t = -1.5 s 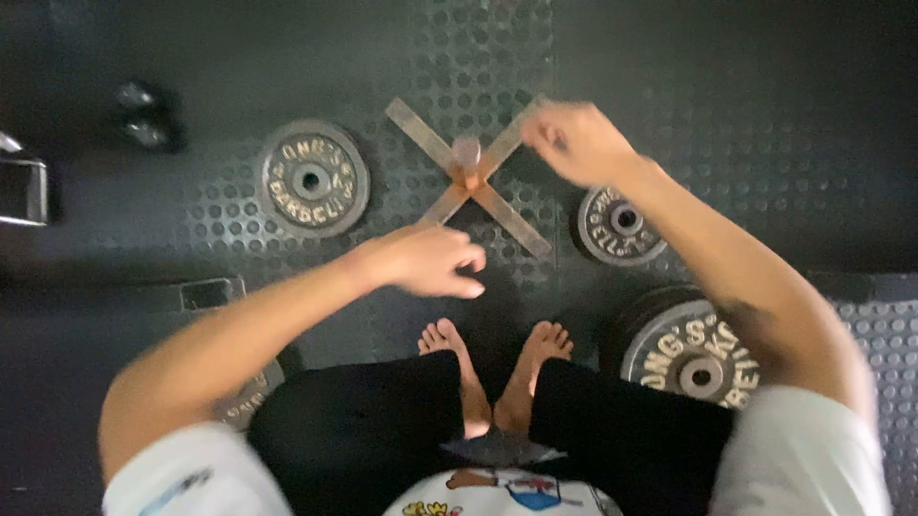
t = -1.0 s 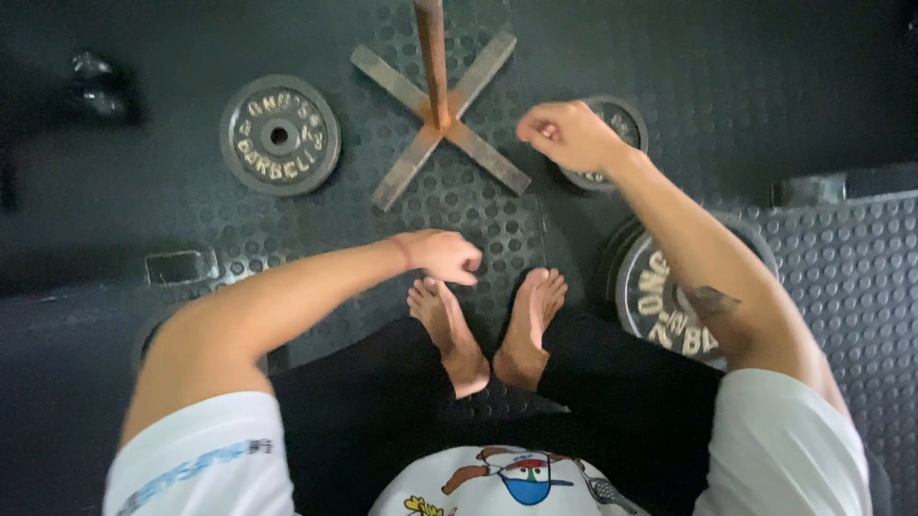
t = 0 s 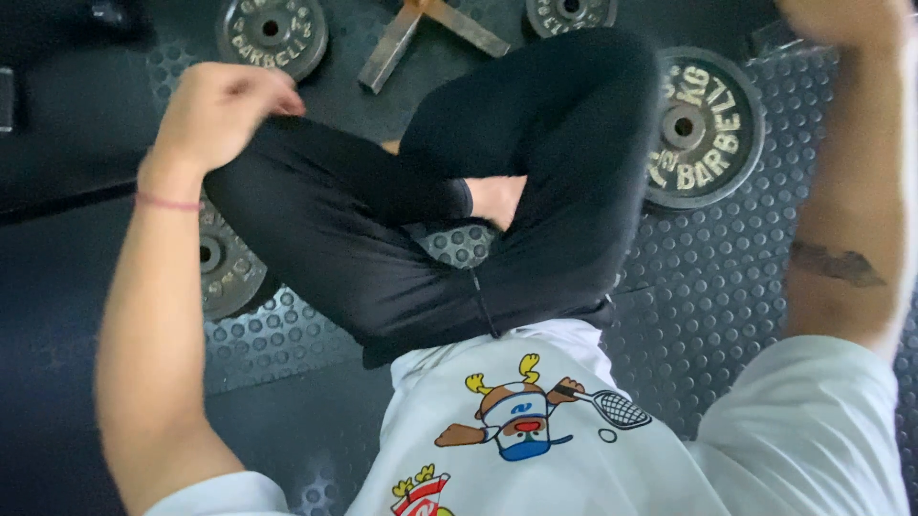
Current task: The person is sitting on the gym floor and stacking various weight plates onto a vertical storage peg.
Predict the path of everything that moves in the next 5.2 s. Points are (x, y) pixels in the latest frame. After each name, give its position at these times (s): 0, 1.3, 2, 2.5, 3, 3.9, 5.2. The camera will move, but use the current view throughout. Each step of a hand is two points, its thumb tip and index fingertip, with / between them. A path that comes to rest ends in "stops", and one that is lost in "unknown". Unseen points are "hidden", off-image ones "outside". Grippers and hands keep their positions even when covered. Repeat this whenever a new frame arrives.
large 7.5 kg weight plate: (683, 128) (683, 128) (683, 128) (683, 128) (687, 121) (692, 128) (740, 228)
left hand: (284, 86)/(302, 111) (230, 93)/(250, 98) (253, 40)/(271, 34) (258, 44)/(273, 38) (252, 58)/(266, 50) (248, 68)/(255, 63) (699, 199)/(707, 172)
right hand: outside/(748, 0) (707, 179)/(728, 162) (717, 158)/(707, 156) (723, 154)/(707, 153) (728, 155)/(752, 137) (731, 24)/(737, 70) (817, 301)/(796, 280)

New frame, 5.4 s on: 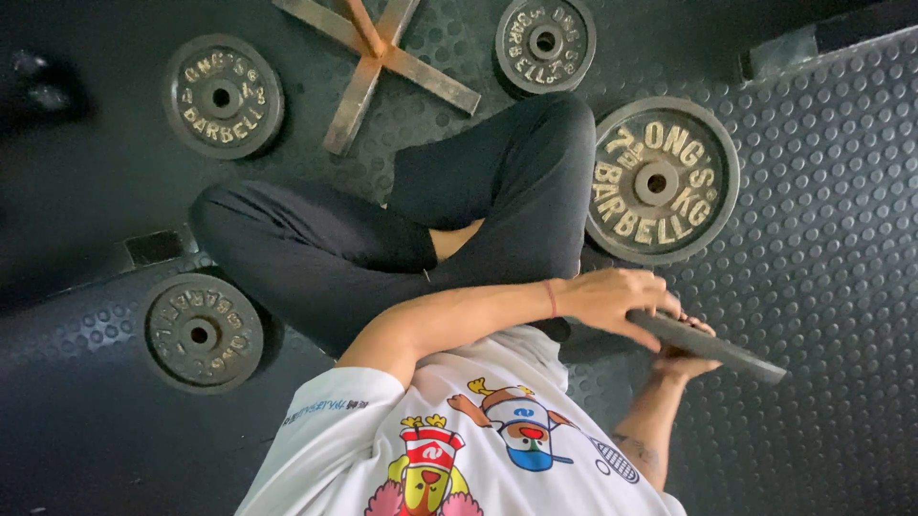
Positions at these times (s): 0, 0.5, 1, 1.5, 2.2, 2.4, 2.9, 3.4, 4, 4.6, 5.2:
large 7.5 kg weight plate: (703, 344) (668, 364) (625, 200) outside outside outside (356, 29) (367, 49) stops
large 7.5 kg weight plate: (657, 183) (657, 183) (657, 183) (657, 183) (657, 183) (657, 183) (657, 183) (657, 183) (657, 183) (650, 186) (642, 216)
left hand: (658, 349)/(684, 315) (602, 380)/(635, 349) (523, 196)/(534, 187) outside outside outside outside/(271, 28) (276, 28)/(295, 59) (291, 67)/(281, 64) (295, 98)/(283, 86) (314, 108)/(300, 98)
right hand: (726, 346)/(697, 326) (756, 368)/(747, 333) (764, 216)/(749, 213) outside outside outside outside outside/(451, 24) outside (664, 114)/(683, 105) (676, 153)/(692, 145)

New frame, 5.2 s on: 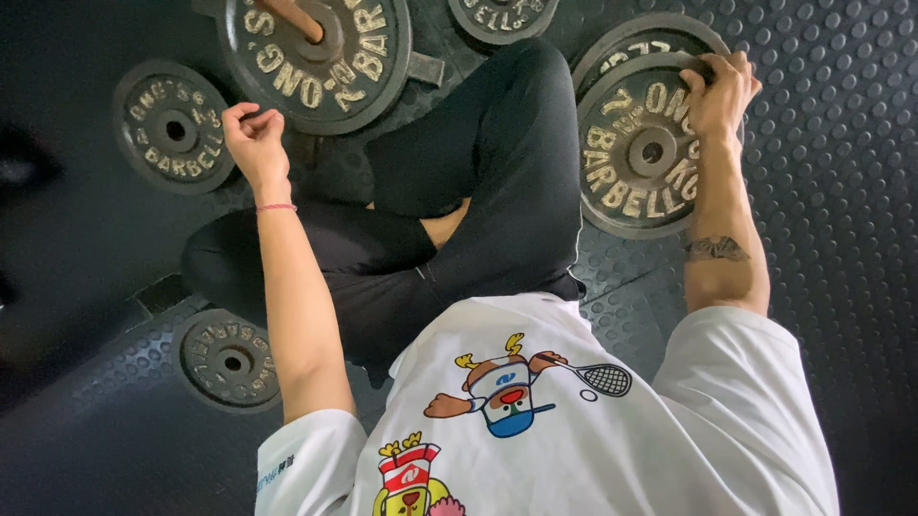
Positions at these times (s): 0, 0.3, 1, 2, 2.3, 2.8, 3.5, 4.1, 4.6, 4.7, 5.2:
large 7.5 kg weight plate: (653, 151) (653, 157) (664, 179) (735, 293) (727, 274) (641, 193) outside outside (303, 29) (306, 31) (308, 35)
left hand: (275, 115)/(258, 108) (283, 108)/(268, 97) (304, 109)/(301, 117) (684, 306)/(683, 282) (667, 275)/(690, 250) (536, 190)/(539, 180) outside (93, 8)/(124, 32) (210, 46)/(231, 61) stops
right hand: (683, 67)/(701, 52) (683, 55)/(690, 60) (783, 79)/(770, 104) (810, 292)/(757, 278) (781, 295)/(759, 261) (778, 211)/(758, 157) outside outside outside outside outside

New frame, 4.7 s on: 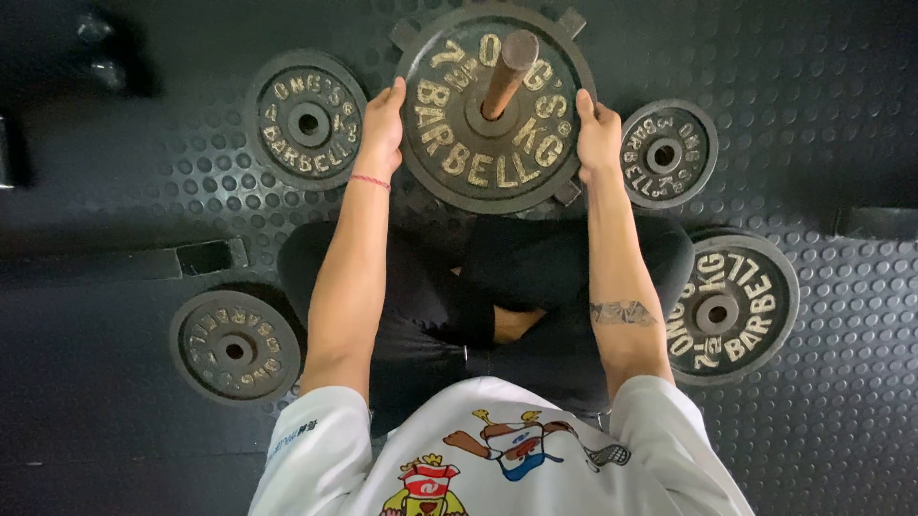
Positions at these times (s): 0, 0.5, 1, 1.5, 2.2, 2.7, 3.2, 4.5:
large 7.5 kg weight plate: (717, 312) (717, 312) (717, 312) (717, 312) (717, 312) (717, 312) (717, 312) (712, 375)
left hand: (400, 77)/(402, 84) (400, 77)/(401, 87) (398, 84)/(417, 93) (397, 96)/(408, 99) (394, 104)/(385, 91) (359, 113)/(351, 101) (353, 132)/(350, 118) (420, 173)/(422, 188)
right hand: (584, 90)/(598, 123) (571, 104)/(586, 117) (473, 213)/(478, 177) (480, 208)/(480, 201) (488, 207)/(483, 201) (487, 210)/(487, 205) (753, 217)/(763, 212) (737, 278)/(735, 295)

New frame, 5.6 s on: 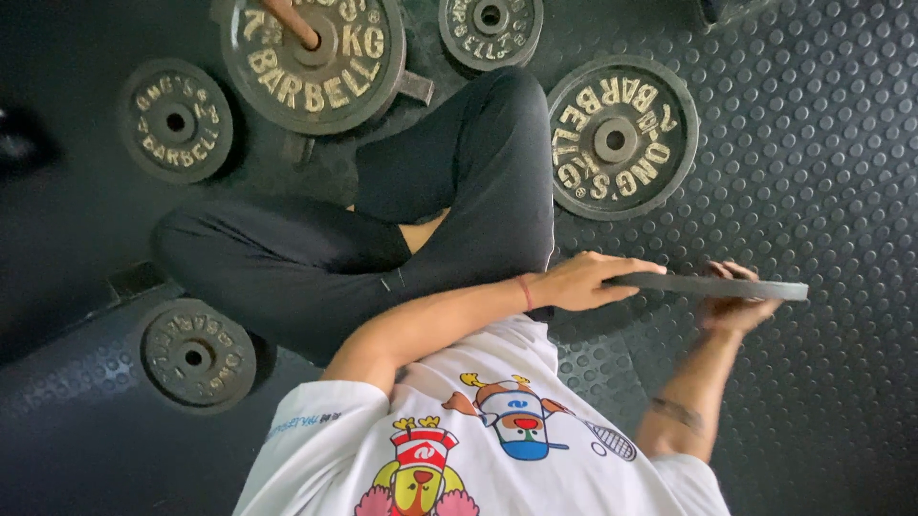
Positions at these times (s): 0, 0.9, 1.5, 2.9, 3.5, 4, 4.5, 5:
large 7.5 kg weight plate: (706, 288) (604, 173) outside (303, 38) (308, 45) (296, 40) (302, 68) (302, 68)
left hand: (635, 290)/(664, 267) (459, 199)/(474, 163) outside (215, 56)/(240, 66) (218, 68)/(238, 79) (225, 75)/(249, 92) (211, 94)/(236, 135) (245, 102)/(258, 130)
right hand: (787, 290)/(729, 265) (743, 175)/(734, 130) outside outside (338, 106)/(334, 82) (344, 134)/(333, 122) (346, 135)/(336, 127) (588, 28)/(586, 22)

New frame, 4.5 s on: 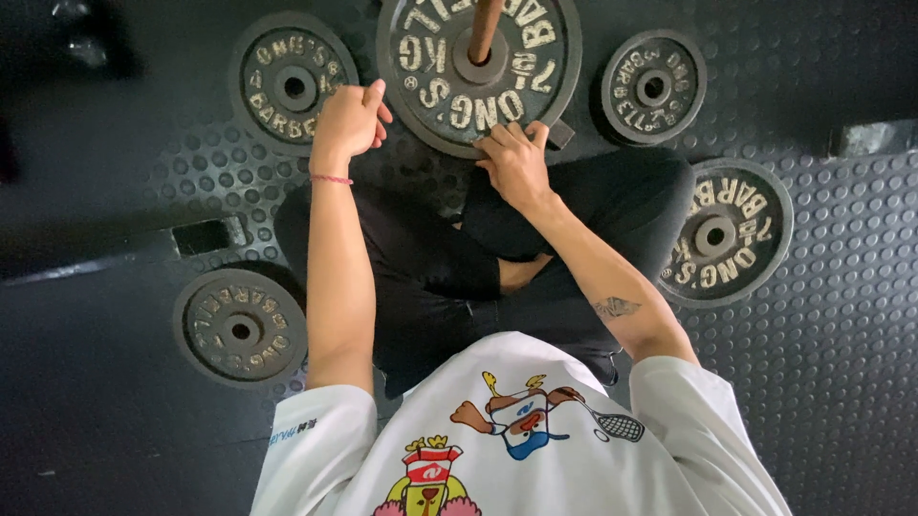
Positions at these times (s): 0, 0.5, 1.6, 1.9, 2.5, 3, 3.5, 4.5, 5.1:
large 7.5 kg weight plate: (716, 235) (716, 235) (745, 250) (793, 301) (817, 368) (798, 375) (765, 392) (576, 51) outside
left hand: (378, 82)/(385, 129) (417, 105)/(412, 132) (448, 167)/(438, 167) (555, 239)/(543, 235) (760, 315)/(772, 272) (770, 347)/(752, 313) (731, 373)/(710, 336) unknown
right hand: (485, 155)/(481, 146) (749, 127)/(748, 120) (743, 168)/(761, 169) (834, 249)/(848, 244) (911, 407)/(887, 383) (825, 415)/(821, 367) (839, 446)/(826, 411) outside/(738, 17) unknown

